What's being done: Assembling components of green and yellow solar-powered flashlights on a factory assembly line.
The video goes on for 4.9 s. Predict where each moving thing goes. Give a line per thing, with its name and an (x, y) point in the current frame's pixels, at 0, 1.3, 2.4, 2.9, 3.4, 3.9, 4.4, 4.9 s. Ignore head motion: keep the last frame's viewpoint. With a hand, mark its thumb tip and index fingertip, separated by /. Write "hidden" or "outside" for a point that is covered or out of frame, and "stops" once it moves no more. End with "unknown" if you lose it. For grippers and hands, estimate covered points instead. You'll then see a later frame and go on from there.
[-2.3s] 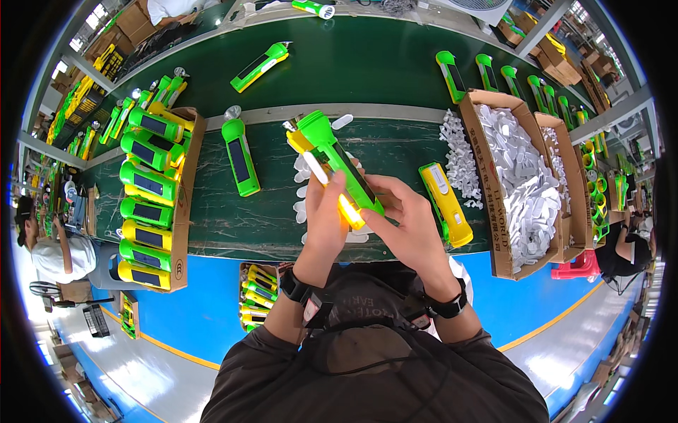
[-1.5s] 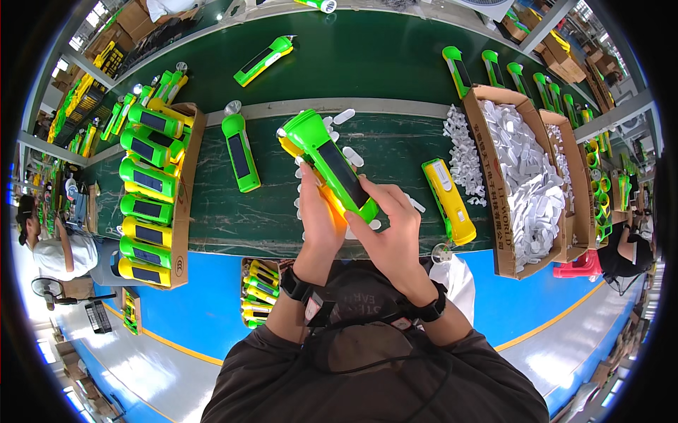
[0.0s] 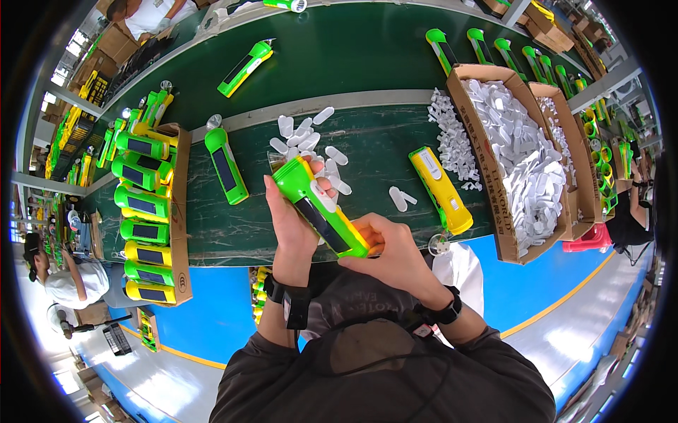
green and yellow solar flashlight: (320, 209) (322, 224) (332, 217) (334, 197) (336, 189) (321, 193) stops
left hand: (262, 173)/(306, 157) (310, 211)/(324, 190) (353, 221)/(327, 172) (367, 204)/(310, 157) (365, 196)/(312, 158) (305, 170)/(324, 158) (301, 167)/(327, 156) (298, 165)/(325, 155)
right hand: (344, 261)/(354, 231) (377, 228)/(382, 221) (443, 135)/(446, 129) (343, 196)/(344, 189) (342, 180)/(347, 161) (357, 219)/(350, 192) (354, 234)/(351, 191) (352, 233)/(350, 196)

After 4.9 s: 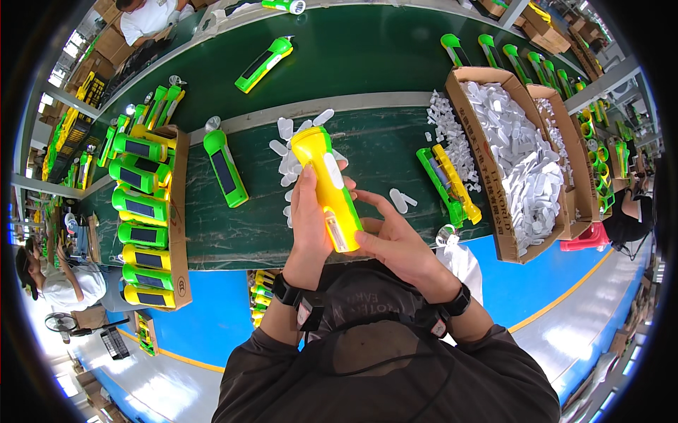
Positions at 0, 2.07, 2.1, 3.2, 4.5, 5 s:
green and yellow solar flashlight: (328, 190) (381, 58) stops
green and yellow solar flashlight: (448, 185) (419, 168) (411, 169) (318, 181) (330, 171) (328, 186)
left hand: (301, 167)/(328, 157) (316, 198)/(335, 193) (317, 197)/(338, 193) (302, 171)/(333, 158) (314, 157)/(325, 144) (315, 163)/(331, 164)
right hand: (356, 235)/(352, 198) (427, 193)/(420, 157) (424, 192)/(414, 154) (344, 230)/(345, 183) (375, 192)/(348, 179) (356, 219)/(369, 178)

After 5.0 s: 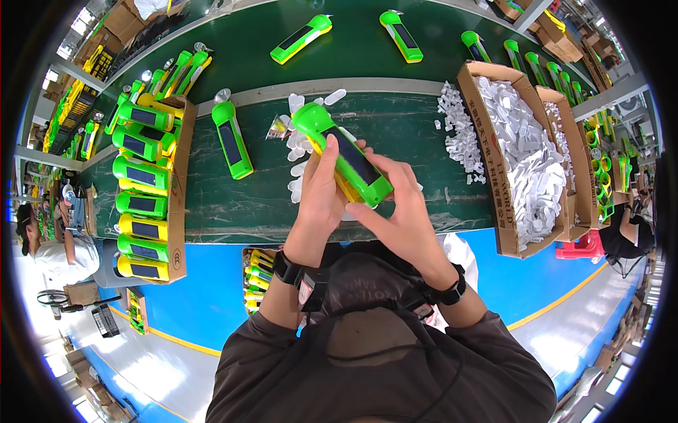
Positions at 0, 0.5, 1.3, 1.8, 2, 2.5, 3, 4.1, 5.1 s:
green and yellow solar flashlight: (341, 155) (345, 152) (339, 155) (341, 152) (344, 149) (351, 156) (356, 148) (343, 170) (346, 182)
left hand: (327, 137)/(342, 141) (360, 177)/(353, 143) (345, 161)/(344, 137) (360, 172)/(349, 139) (348, 164)/(345, 141) (360, 178)/(356, 151) (361, 180)/(359, 148) (346, 163)/(350, 148) (317, 174)/(361, 155)
right hand: (365, 195)/(380, 156) (372, 185)/(377, 156) (371, 192)/(372, 152) (370, 189)/(371, 152) (365, 195)/(367, 153) (370, 188)/(373, 151) (370, 187)/(377, 151) (367, 207)/(381, 169) (393, 133)/(396, 114)

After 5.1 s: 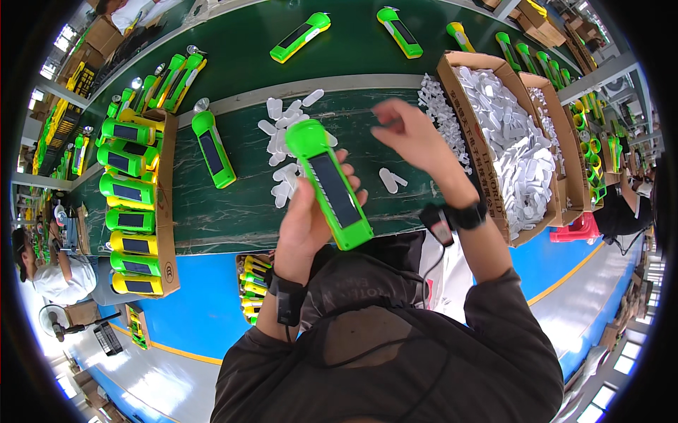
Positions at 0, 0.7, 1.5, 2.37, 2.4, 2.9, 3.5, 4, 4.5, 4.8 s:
green and yellow solar flashlight: (328, 184) (304, 159) (300, 154) (317, 160) (317, 159) (318, 158) (328, 156) (337, 155) (350, 152) (354, 149)
white oval plastic cover with slot: (398, 179) (405, 171) (397, 184) (362, 195) (362, 193) (369, 184) hidden hidden hidden hidden
left hand: (297, 178)/(342, 154) (275, 152)/(303, 131) (277, 152)/(294, 129) (300, 161)/(316, 136) (300, 161)/(317, 134) (303, 156)/(318, 135) (321, 155)/(329, 132) (335, 156)/(337, 134) (320, 148)/(350, 132) (323, 145)/(349, 126)
right hand: (374, 129)/(377, 110) (413, 172)/(407, 160) (401, 188)/(402, 176) (362, 205)/(365, 193) (362, 205)/(365, 192) (363, 203)/(369, 194) (370, 200)/(375, 182) (378, 203)/(378, 177) (384, 190)/(383, 148) (394, 174)/(388, 147)

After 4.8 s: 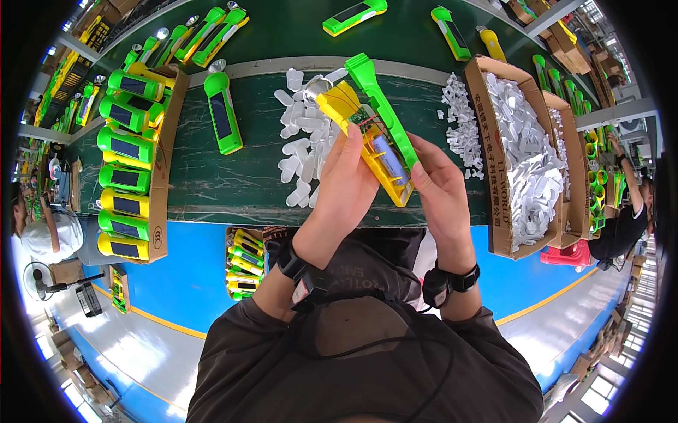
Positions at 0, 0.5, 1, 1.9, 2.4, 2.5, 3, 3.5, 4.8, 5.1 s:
green and yellow solar flashlight: (374, 132) (368, 129) (359, 128) (358, 129) (348, 142) (333, 144) (288, 143) (309, 145) (326, 133) (329, 135)
plain white oval plastic cover: hidden hidden hidden hidden hidden hidden (394, 166) hidden (308, 132) (307, 131)
left hand: (344, 123)/(371, 108) (340, 123)/(362, 106) (340, 129)/(354, 117) (330, 126)/(351, 107) (366, 146)/(356, 123) (348, 145)/(342, 127) (286, 140)/(288, 121) (327, 153)/(315, 124) (337, 130)/(336, 112) (327, 129)/(330, 111)
right hand: (412, 165)/(408, 136) (414, 170)/(404, 145) (413, 141)/(394, 130) (403, 165)/(393, 146) (379, 187)/(382, 163) (385, 179)/(387, 159) (392, 180)/(400, 165) (373, 181)/(377, 177) (359, 183)/(362, 142) (357, 183)/(367, 144)

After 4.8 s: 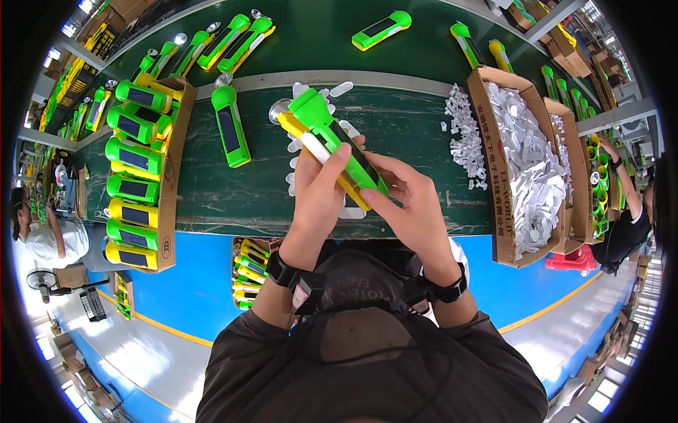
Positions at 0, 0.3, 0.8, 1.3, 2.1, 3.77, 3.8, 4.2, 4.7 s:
green and yellow solar flashlight: (333, 148) (335, 149) (337, 159) (333, 158) (337, 154) (343, 187) (343, 184) (341, 173) (351, 164)
plain white oval plastic cover: (315, 147) (314, 146) (311, 145) (308, 145) (313, 149) hidden hidden (325, 163) hidden
left hand: (343, 146)/(341, 127) (334, 144)/(336, 125) (317, 138)/(343, 131) (321, 133)/(339, 137) (347, 156)/(342, 135) (288, 150)/(333, 142) (288, 150)/(333, 142) (356, 169)/(355, 144) (371, 175)/(354, 145)
right hand: (364, 196)/(367, 156) (363, 196)/(373, 158) (372, 197)/(361, 172) (376, 185)/(363, 171) (382, 192)/(387, 165) (364, 233)/(377, 210) (365, 231)/(378, 210) (408, 167)/(417, 159) (435, 122)/(438, 121)

